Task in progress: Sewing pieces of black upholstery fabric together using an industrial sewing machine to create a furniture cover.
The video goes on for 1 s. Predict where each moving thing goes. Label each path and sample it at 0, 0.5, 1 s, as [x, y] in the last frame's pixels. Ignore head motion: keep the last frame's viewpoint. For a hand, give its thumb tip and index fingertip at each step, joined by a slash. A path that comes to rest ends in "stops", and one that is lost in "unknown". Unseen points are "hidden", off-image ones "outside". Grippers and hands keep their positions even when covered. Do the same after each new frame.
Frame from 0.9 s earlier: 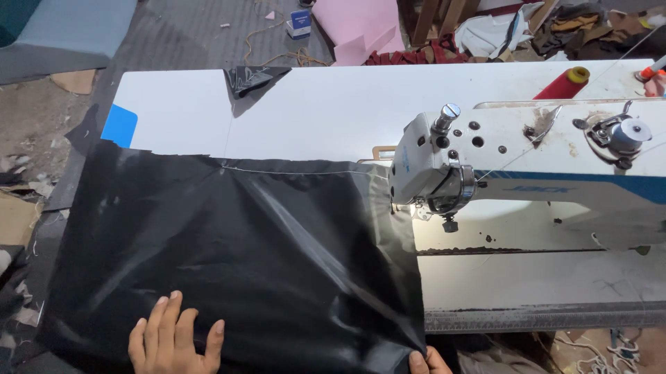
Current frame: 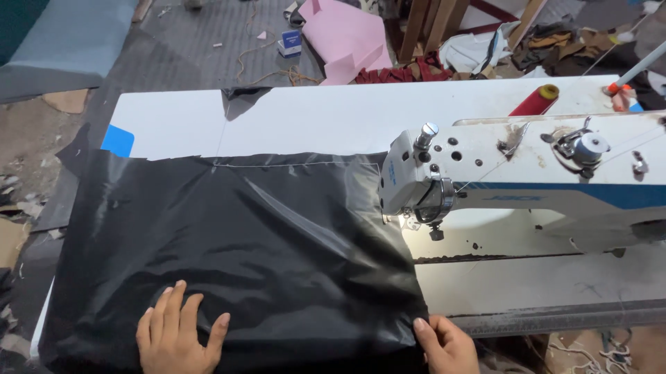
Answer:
large black upholstery fabric: [234, 265] [236, 261] [243, 240]
left hand: [224, 314]/[194, 298] [228, 305]/[197, 286] [236, 274]/[206, 236]
right hand: [420, 321]/[419, 334] [411, 297]/[415, 307] [407, 254]/[413, 265]

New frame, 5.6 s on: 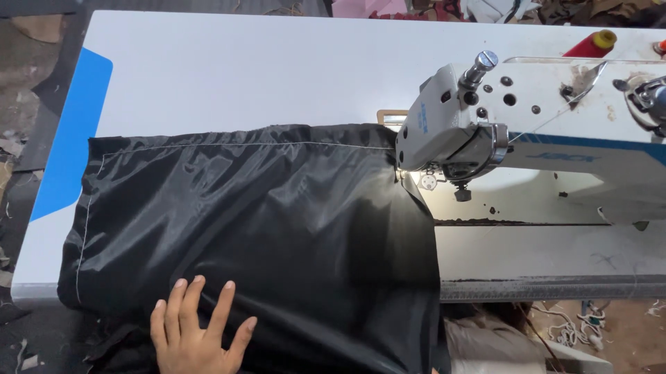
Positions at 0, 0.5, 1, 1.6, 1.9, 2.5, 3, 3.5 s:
large black upholstery fabric: [265, 265] [262, 245] [259, 220] [259, 198] [255, 192] [247, 175] [231, 151] [229, 128]
left hand: [254, 319]/[229, 286] [251, 283]/[229, 242] [253, 235]/[236, 189] [256, 183]/[234, 140] [394, 324]/[402, 293] [337, 285]/[354, 233] [339, 254]/[351, 201] [340, 209]/[348, 160]

